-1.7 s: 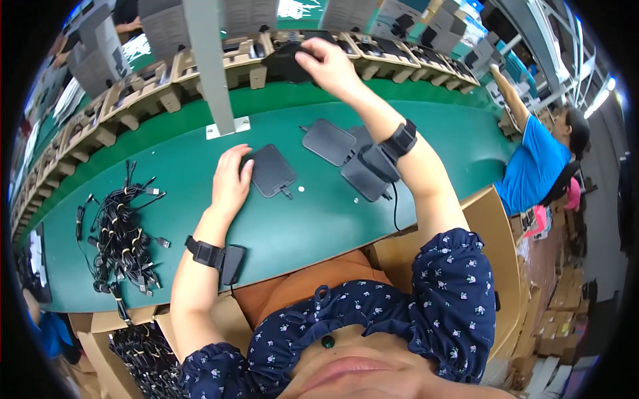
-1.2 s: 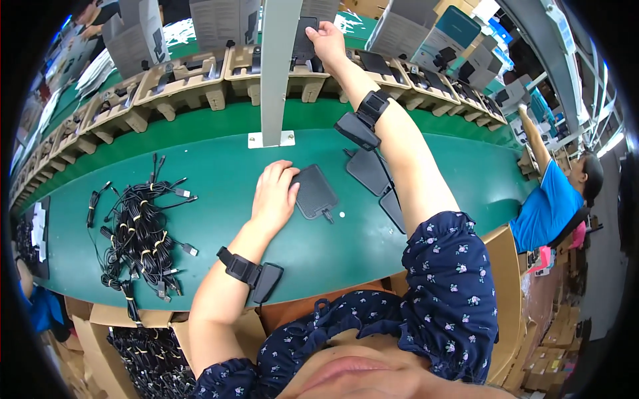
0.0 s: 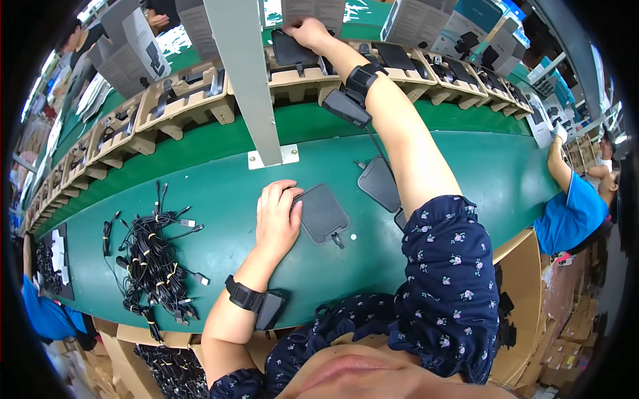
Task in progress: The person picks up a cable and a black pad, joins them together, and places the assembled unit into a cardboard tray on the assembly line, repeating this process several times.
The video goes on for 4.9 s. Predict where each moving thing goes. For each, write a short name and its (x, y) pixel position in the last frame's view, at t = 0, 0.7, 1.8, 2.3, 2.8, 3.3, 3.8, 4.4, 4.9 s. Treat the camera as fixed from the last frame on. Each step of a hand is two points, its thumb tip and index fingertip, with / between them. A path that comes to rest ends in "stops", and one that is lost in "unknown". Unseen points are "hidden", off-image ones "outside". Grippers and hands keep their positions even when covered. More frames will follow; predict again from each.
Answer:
black pad: (293, 50) (309, 76) stops
coiled black cable: hidden hidden hidden hidden (288, 184) (272, 164) (292, 207) (307, 145) (295, 178)
bunch of black cables: (155, 261) (155, 261) (155, 261) (153, 270) (189, 256) stops
left hand: (300, 205)/(301, 193) (302, 201)/(302, 191) (206, 177)/(205, 168) (169, 203)/(169, 196) (293, 199)/(267, 171) (252, 185)/(248, 181) (253, 187)/(254, 178) (256, 198)/(257, 177) (268, 198)/(245, 168)
right hand: (280, 28)/(288, 26) (356, 52)/(360, 48) (373, 66)/(376, 62) (346, 113)/(347, 94) (281, 202)/(269, 174) (291, 147)/(279, 143) (319, 266)/(268, 223) (307, 156)/(303, 133) (301, 187)/(290, 166)

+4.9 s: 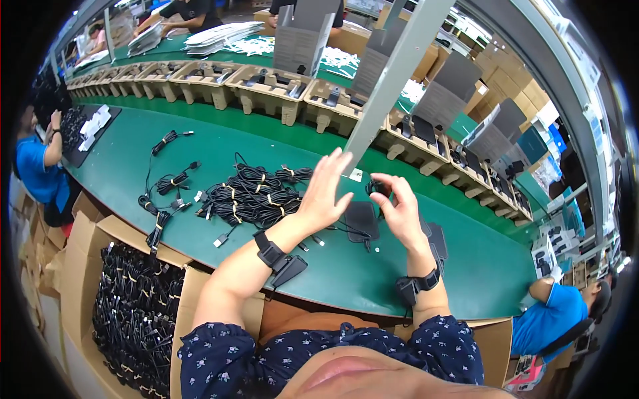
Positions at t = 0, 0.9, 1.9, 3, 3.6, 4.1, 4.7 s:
black pad: (424, 228) (424, 228) (424, 228) (424, 228) (424, 228) (404, 214) (394, 154)
coiled black cable: (376, 188) (351, 215) hidden hidden hidden hidden hidden
left hand: (346, 193)/(352, 160) (356, 196)/(361, 207) (338, 210)/(339, 206) (334, 208)/(335, 206) (334, 204)/(335, 201) (340, 210)/(345, 182) (345, 209)/(347, 192)
right hand: (376, 196)/(379, 177) (353, 218)/(347, 189) (399, 107)/(406, 109) (405, 119)/(410, 118) (415, 146)/(421, 141) (392, 211)/(392, 195) (396, 147)/(399, 141)

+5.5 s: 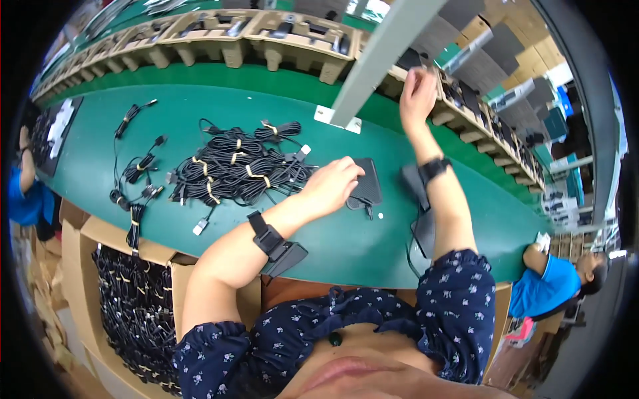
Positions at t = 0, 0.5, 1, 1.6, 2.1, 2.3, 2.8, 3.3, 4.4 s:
coiled black cable: (278, 131) (279, 129) (293, 125) (365, 141) (457, 134) (388, 151) (397, 149) (419, 69) hidden
left hand: (356, 183)/(362, 174) (357, 187)/(371, 175) (360, 180)/(366, 171) (344, 139)/(341, 110) (372, 167)/(375, 176) (369, 160)/(372, 170) (365, 160)/(368, 155) (347, 179)/(351, 169) (351, 174)/(360, 169)
right hand: (406, 74)/(410, 72) (280, 142)/(281, 119) (300, 136)/(304, 118) (376, 142)/(373, 131) (481, 125)/(450, 99) (400, 168)/(392, 145) (399, 155)/(399, 129) (418, 57)/(429, 52) (411, 64)/(411, 62)

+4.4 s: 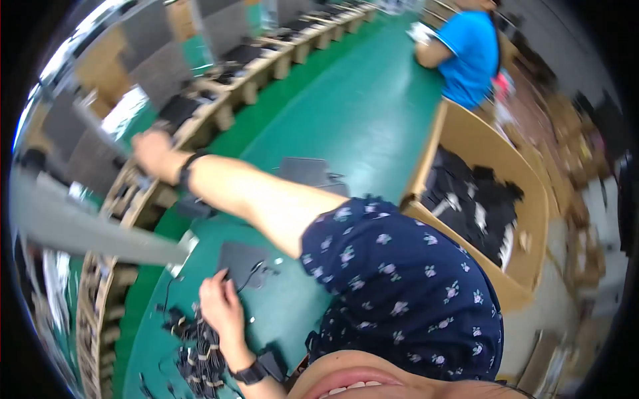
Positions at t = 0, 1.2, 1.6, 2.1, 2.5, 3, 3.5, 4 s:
black pad: (243, 264) (243, 264) (243, 264) (269, 299) (276, 313) (259, 229) (146, 147) (164, 143)
left hand: (224, 289)/(220, 279) (228, 300)/(226, 291) (246, 285)/(244, 276) (226, 287)/(218, 282) (212, 291)/(209, 289) (219, 292)/(216, 290) stops
right hand: (138, 164)/(137, 161) (179, 148)/(180, 141) (168, 125)/(166, 114) (266, 308)/(230, 276) (296, 329)/(257, 313) (245, 213)/(228, 198) (142, 127)/(149, 117) (155, 128)/(154, 115)

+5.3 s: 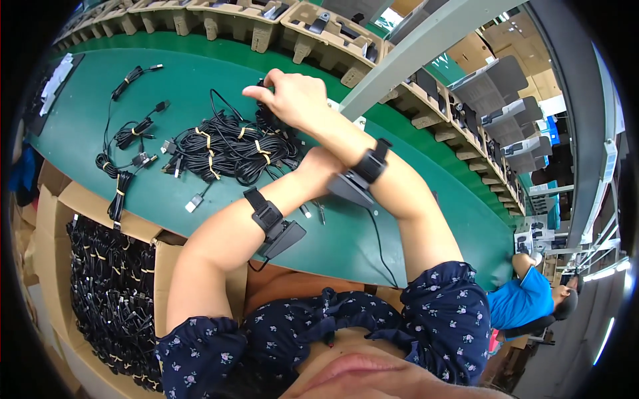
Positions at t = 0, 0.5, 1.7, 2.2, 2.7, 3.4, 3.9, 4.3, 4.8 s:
coiled black cable: (265, 100) (302, 79) (355, 152) (353, 161) (438, 66) hidden hidden hidden hidden
left hand: (353, 165)/(358, 151) (357, 165)/(354, 148) (351, 147)/(358, 154) (347, 153)/(348, 161) (344, 165)/(344, 165) (361, 170)/(359, 170) (354, 166)/(353, 167) (356, 168)/(355, 170) (349, 166)/(352, 162)
right hand: (250, 97)/(274, 92) (305, 89)/(301, 84) (369, 165)/(375, 153) (374, 171)/(372, 152) (444, 59)/(447, 66) (423, 71)/(433, 71) (422, 72)/(425, 72) (410, 80)/(410, 73) (288, 116)/(259, 97)

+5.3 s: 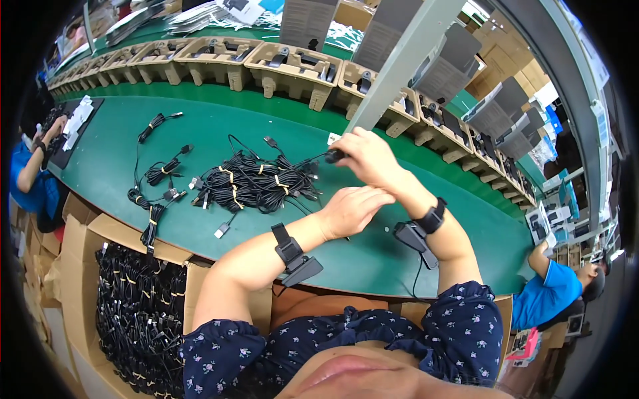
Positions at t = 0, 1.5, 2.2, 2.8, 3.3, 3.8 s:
black pad: hidden (424, 185) (417, 135) (409, 101) (413, 101) (435, 104)
coiled black cable: (336, 155) (364, 182) (371, 188) (366, 188) (371, 189) hidden
left hand: (381, 212)/(389, 201) (370, 191)/(363, 192) (374, 199)/(369, 202) (371, 200)/(364, 203) (374, 201)/(368, 203) (368, 206)/(365, 204)
right hand: (342, 165)/(337, 150) (428, 178)/(439, 177) (410, 78)/(415, 73) (409, 78)/(409, 76) (407, 92)/(418, 85) (355, 207)/(348, 183)

